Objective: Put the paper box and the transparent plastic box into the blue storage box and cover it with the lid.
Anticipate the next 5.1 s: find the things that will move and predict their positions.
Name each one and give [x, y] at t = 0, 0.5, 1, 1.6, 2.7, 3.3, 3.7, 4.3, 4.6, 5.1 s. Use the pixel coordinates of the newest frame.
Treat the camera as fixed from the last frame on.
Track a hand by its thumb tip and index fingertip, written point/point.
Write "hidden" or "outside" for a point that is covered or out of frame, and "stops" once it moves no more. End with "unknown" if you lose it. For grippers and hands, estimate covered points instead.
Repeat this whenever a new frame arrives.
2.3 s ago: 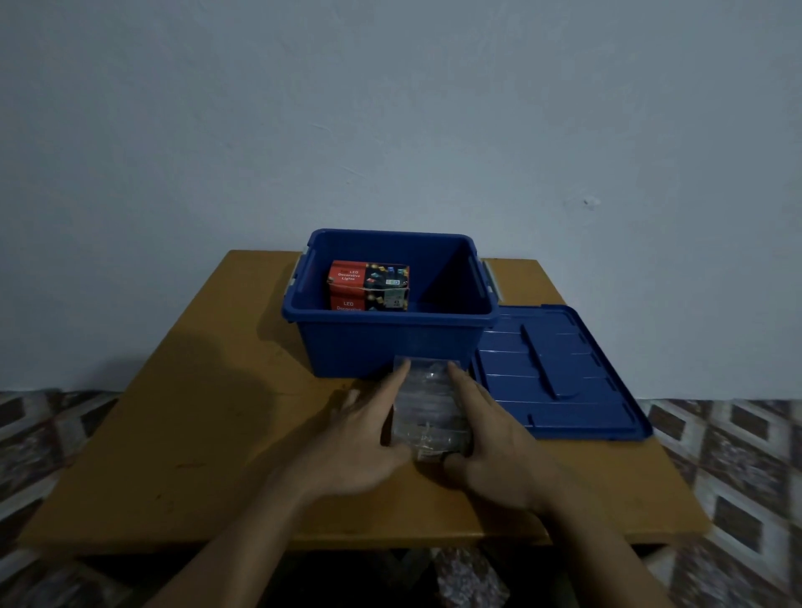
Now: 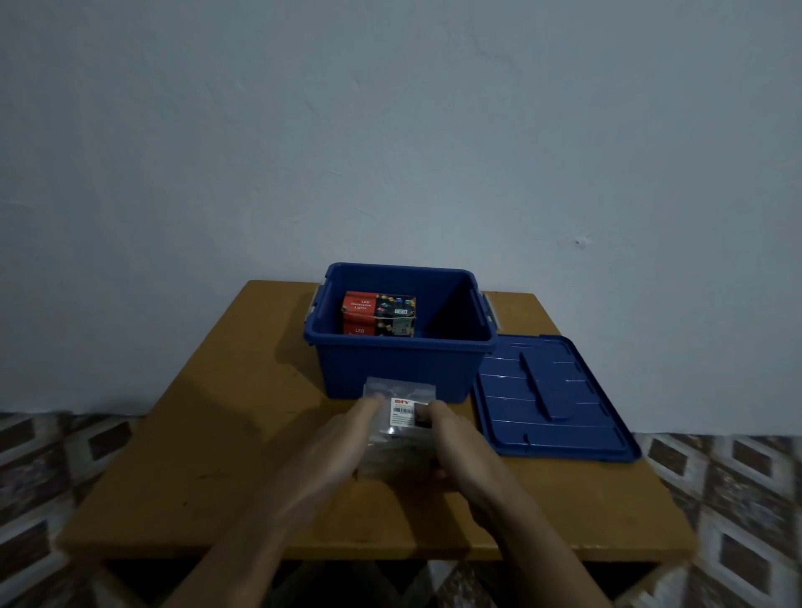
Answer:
transparent plastic box: [399, 429] [395, 429] [392, 432] [379, 279] [367, 322] [371, 316] [347, 431] stops
blue storage box: [400, 333] [400, 333] [400, 333] [400, 333] [400, 333] [400, 333] [400, 331] [398, 354] [395, 387] [395, 428]
left hand: [382, 388]/[405, 425] [377, 398]/[398, 428] [369, 400]/[398, 438] [367, 245]/[377, 276] [355, 319]/[346, 319] [347, 289]/[345, 316] [365, 302]/[351, 316] [358, 319]/[351, 305] [353, 345]/[348, 339] [344, 378]/[336, 367]
right hand: [425, 398]/[399, 427] [413, 393]/[392, 426] [409, 399]/[386, 429] [401, 252]/[391, 287] [367, 318]/[391, 322] [401, 302]/[406, 305] [456, 313]/[466, 307] [472, 338]/[477, 312] [490, 370]/[477, 332] [499, 406]/[488, 349]

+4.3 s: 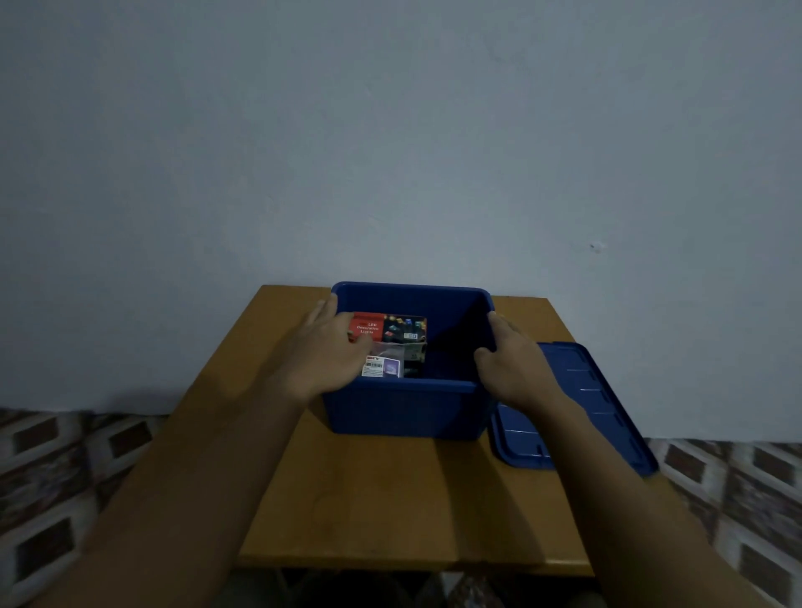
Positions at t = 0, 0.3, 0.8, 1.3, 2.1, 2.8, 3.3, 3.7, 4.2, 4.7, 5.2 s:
blue storage box: [411, 366] [408, 402] [409, 444] [407, 451] [411, 445] stops
blue lid with handle: [571, 401] [571, 401] [571, 401] [571, 401] [571, 401] [561, 401] [611, 365] [559, 265] [415, 300] [407, 373] [408, 407]
left hand: [370, 330]/[363, 314] [365, 357]/[360, 349] [357, 391]/[349, 377] [357, 396]/[347, 389] [654, 383]/[637, 389] [618, 468]/[578, 422] [679, 411]/[629, 392] [523, 190]/[530, 249] [302, 257]/[319, 274] [270, 387]/[283, 406] [284, 434]/[290, 475]
right hand: [485, 349]/[489, 322] [503, 382]/[489, 343] [513, 420]/[501, 362] [505, 422]/[494, 369] [689, 430]/[667, 418] [656, 458]/[663, 481] [702, 394]/[690, 397] [660, 299]/[645, 291] [534, 343]/[523, 334] [515, 429]/[504, 415] [518, 486]/[504, 456]

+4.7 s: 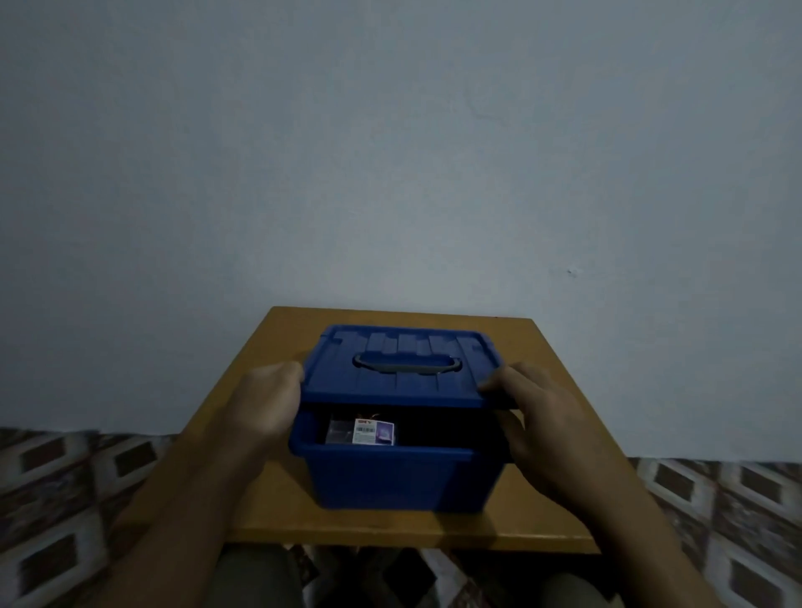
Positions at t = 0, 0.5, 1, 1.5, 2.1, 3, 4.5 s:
blue storage box: [401, 451] [401, 451] [401, 451] [401, 451] [401, 451] [401, 451] [407, 480]
blue lid with handle: [403, 366] [404, 394] stops
left hand: [292, 374]/[303, 390] [303, 413]/[309, 443] [372, 375]/[356, 336] [400, 386]/[388, 351] [338, 349]/[353, 338] [312, 370]/[317, 381] [401, 393]/[384, 361]
right hand: [491, 406]/[481, 395] [494, 454]/[482, 428] [447, 402]/[452, 376] [423, 390]/[436, 356] [476, 378]/[469, 364] [502, 373]/[516, 394] [426, 399]/[432, 366]

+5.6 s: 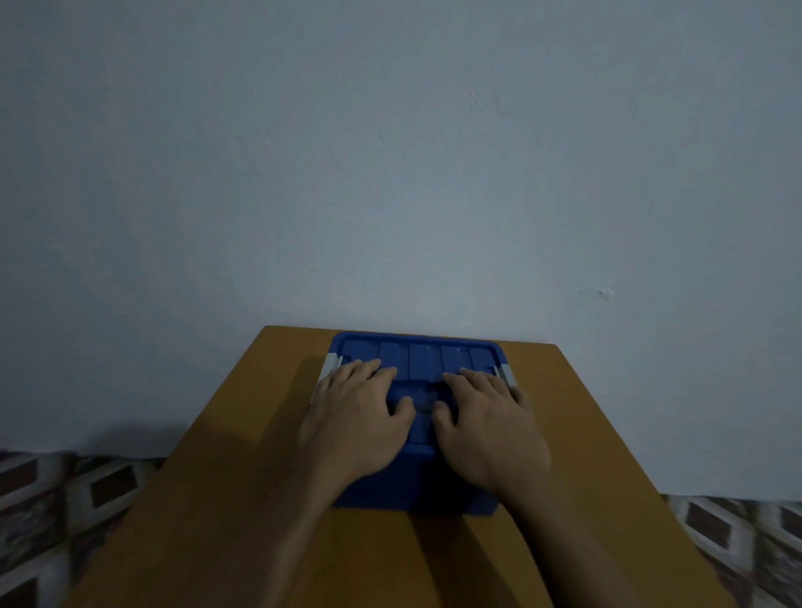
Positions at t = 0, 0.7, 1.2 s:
blue storage box: [417, 476] [414, 394] [414, 388]
blue lid with handle: [420, 392] [416, 334] [416, 330]
left hand: [409, 392]/[394, 360] [403, 332]/[393, 313] [403, 326]/[393, 308]
right hand: [437, 398]/[441, 371] [436, 338]/[440, 342] [436, 333]/[439, 338]

